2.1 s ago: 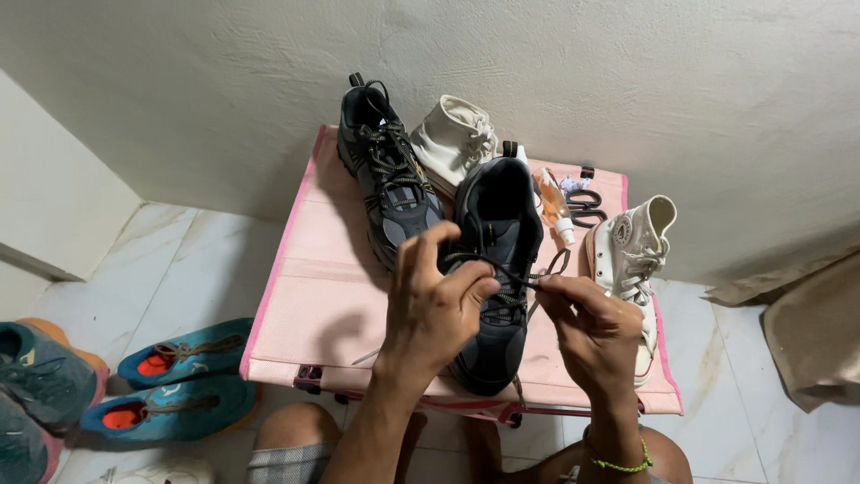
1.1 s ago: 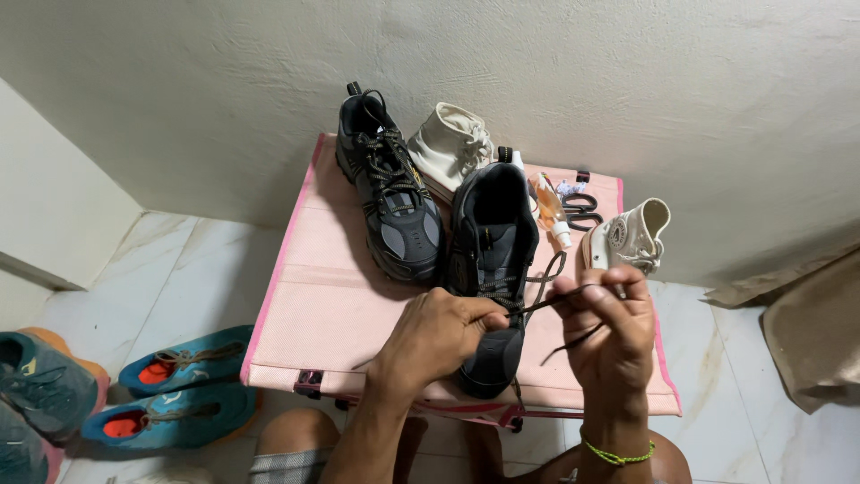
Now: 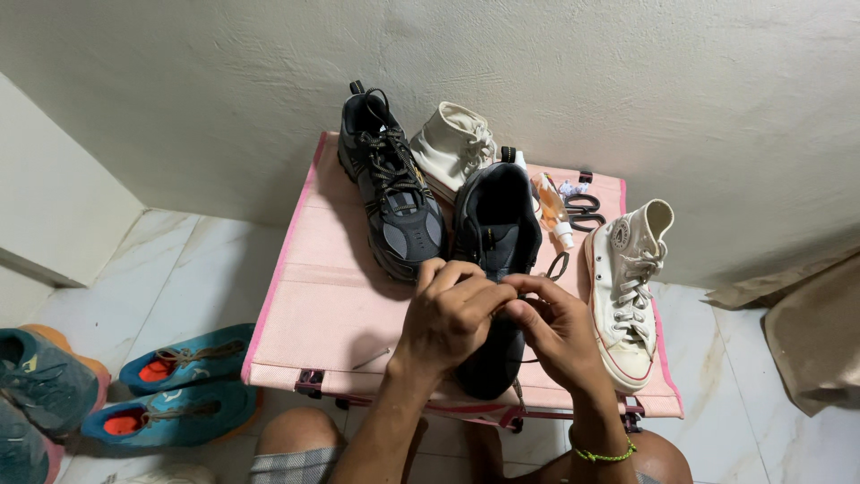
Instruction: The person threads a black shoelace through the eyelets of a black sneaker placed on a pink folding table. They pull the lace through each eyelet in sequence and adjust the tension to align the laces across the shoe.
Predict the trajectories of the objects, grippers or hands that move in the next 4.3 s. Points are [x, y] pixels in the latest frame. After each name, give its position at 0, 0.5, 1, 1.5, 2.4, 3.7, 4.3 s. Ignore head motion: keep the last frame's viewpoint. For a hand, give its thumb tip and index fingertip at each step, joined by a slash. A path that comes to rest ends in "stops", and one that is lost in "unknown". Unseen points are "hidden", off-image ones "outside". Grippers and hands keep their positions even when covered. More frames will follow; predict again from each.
black shoelace: [511, 298] [499, 285] [480, 276] [479, 274] [495, 277] [490, 278] [502, 277]
left hand: [504, 292]/[510, 295] [479, 270]/[456, 251] [467, 276]/[466, 254] [468, 275]/[467, 254] [433, 266]/[438, 274] [481, 272]/[457, 263] [451, 263]/[443, 230]
right hand: [512, 298]/[506, 281] [528, 278]/[518, 277] [491, 277]/[494, 271] [492, 277]/[484, 264] [536, 283]/[546, 252] [516, 288]/[520, 272] [553, 279]/[553, 263]

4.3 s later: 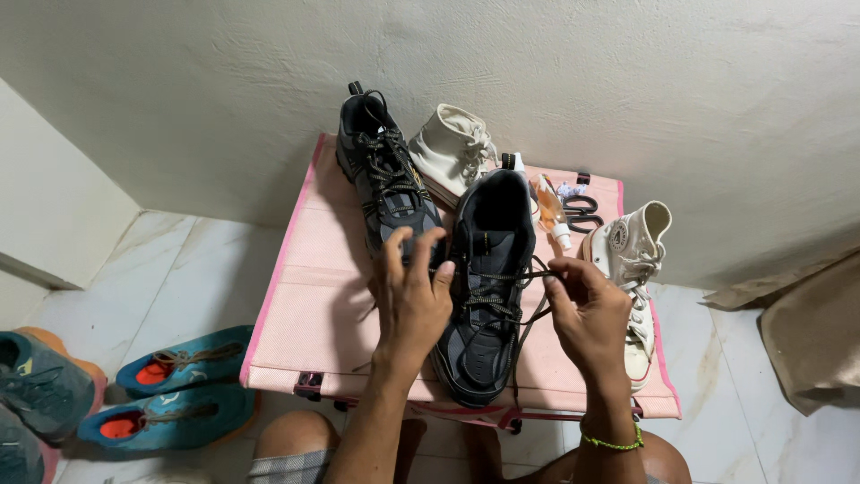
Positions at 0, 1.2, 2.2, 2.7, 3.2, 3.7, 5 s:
black shoelace: [500, 280] [491, 283] [485, 284] stops
left hand: [449, 266]/[441, 233] [466, 262]/[455, 280] [462, 269]/[454, 282] [448, 266]/[447, 290] [438, 263]/[445, 281] [451, 263]/[450, 281] [426, 271]/[426, 257]
right hand: [550, 281]/[550, 266] [530, 277]/[528, 281] [519, 276]/[507, 294] [513, 289]/[515, 298] [526, 283]/[523, 280] [531, 277]/[527, 282] [511, 300]/[518, 288]

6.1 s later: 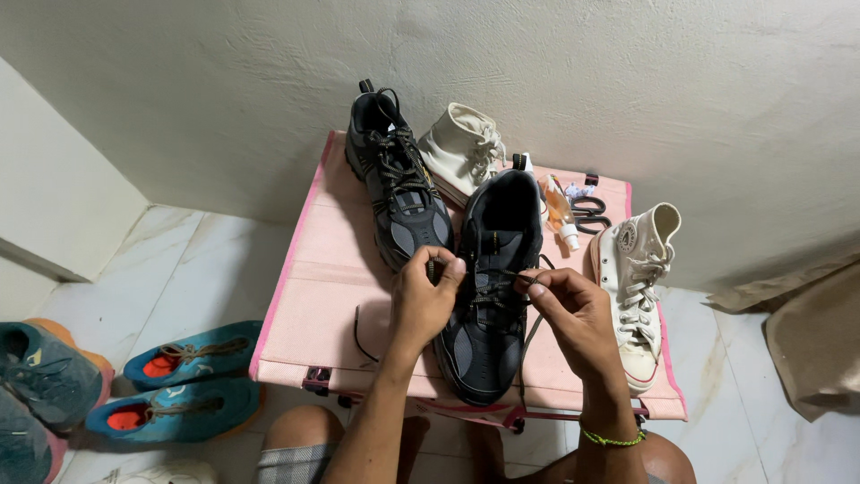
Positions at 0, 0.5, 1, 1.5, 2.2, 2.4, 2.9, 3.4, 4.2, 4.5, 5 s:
black shoelace: [493, 282] [496, 283] [490, 283] [501, 286] [493, 285] [492, 287] [494, 289] [484, 284] [477, 277] stops
left hand: [456, 261]/[451, 261] [468, 269]/[465, 262] [447, 275]/[452, 279] [479, 262]/[468, 257] [447, 270]/[457, 272] [466, 276]/[468, 264] [468, 272]/[464, 270] [466, 269]/[459, 280] [473, 266]/[465, 271] [471, 268]/[462, 271] [463, 260]/[456, 279]
right hand: [529, 286]/[531, 290] [539, 293]/[541, 280] [511, 305]/[523, 272] [554, 288]/[548, 265] [525, 294]/[523, 277] [525, 295]/[522, 276] [515, 303]/[522, 274] [506, 274]/[505, 278] [499, 271]/[488, 269] [490, 266]/[495, 280] [487, 268]/[498, 283]

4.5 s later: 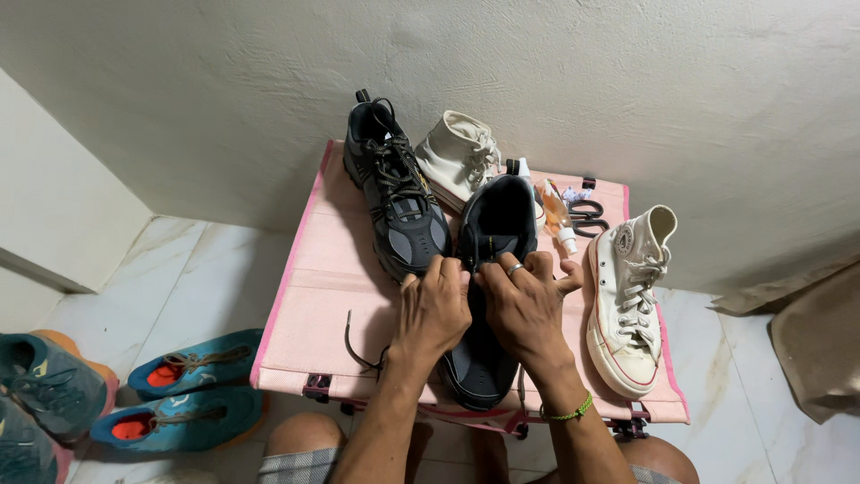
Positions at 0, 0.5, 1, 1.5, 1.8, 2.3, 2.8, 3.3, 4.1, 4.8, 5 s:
black shoelace: [476, 282] [473, 281] [489, 287] [488, 290] [492, 295] [490, 295] [496, 297] [488, 301] [503, 289] [506, 295] [497, 292]
left hand: [468, 272]/[459, 275] [460, 265]/[454, 283] [470, 264]/[460, 270] [449, 271]/[449, 269] [461, 274]/[456, 277] [455, 274]/[458, 279] [447, 303]/[482, 276] [479, 288]/[482, 282] [486, 275]/[472, 300] [503, 288]/[499, 283] [472, 277]/[473, 275]
right hand: [486, 270]/[491, 284] [483, 272]/[495, 287] [523, 278]/[511, 266] [535, 277]/[513, 271] [518, 297]/[529, 279] [521, 300]/[527, 285] [524, 287]/[535, 280] [462, 333]/[485, 315] [529, 292]/[528, 274] [513, 297]/[519, 287] [520, 295]/[525, 285]

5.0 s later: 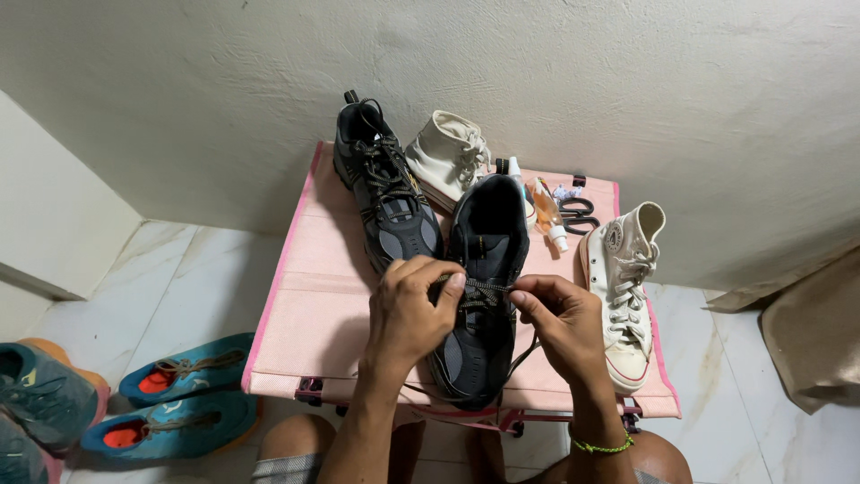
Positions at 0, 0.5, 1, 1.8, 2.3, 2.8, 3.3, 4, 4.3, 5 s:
black shoelace: [488, 290] [498, 297] [494, 288] [525, 298] [518, 293] [511, 292] [506, 298] [506, 290] [515, 289] [516, 292]
left hand: [462, 277]/[463, 274] [500, 300]/[500, 285] [473, 280]/[463, 283] [513, 286]/[513, 274] [514, 260]/[510, 249] [510, 256]/[507, 249] [509, 259]/[507, 257] [503, 261]/[507, 263] [512, 257]/[523, 246] [516, 254]/[521, 253]
right hand: [511, 293]/[516, 283] [501, 300]/[502, 286] [528, 296]/[527, 285] [563, 273]/[563, 265] [516, 285]/[516, 292] [518, 280]/[514, 286] [522, 279]/[522, 285] [517, 270]/[523, 262] [526, 258]/[525, 256] [522, 276]/[519, 262]

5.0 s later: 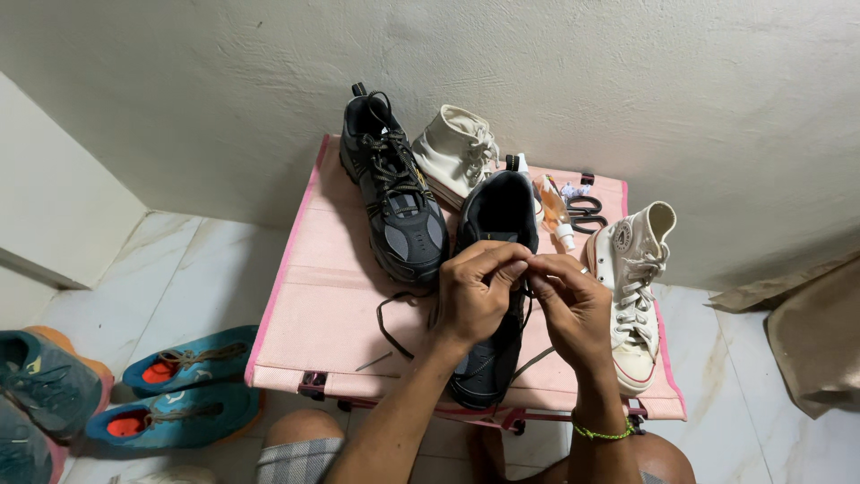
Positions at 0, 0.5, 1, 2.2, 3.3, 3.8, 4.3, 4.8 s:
black shoelace: [523, 290] [501, 304] [502, 286] [502, 295] [508, 291] [498, 293] stops
left hand: [525, 253]/[530, 251] [495, 257]/[498, 259] [497, 276]/[494, 276] [518, 287]/[509, 276] [505, 281]/[493, 305] [494, 319]/[485, 325] [496, 308]/[490, 323] [502, 330]/[492, 324]
right hand: [529, 274]/[526, 261] [519, 271]/[522, 262] [519, 269]/[527, 262] [516, 285]/[508, 279] [485, 317]/[486, 337] [497, 299]/[503, 329] [488, 322]/[478, 322] [500, 310]/[500, 330]

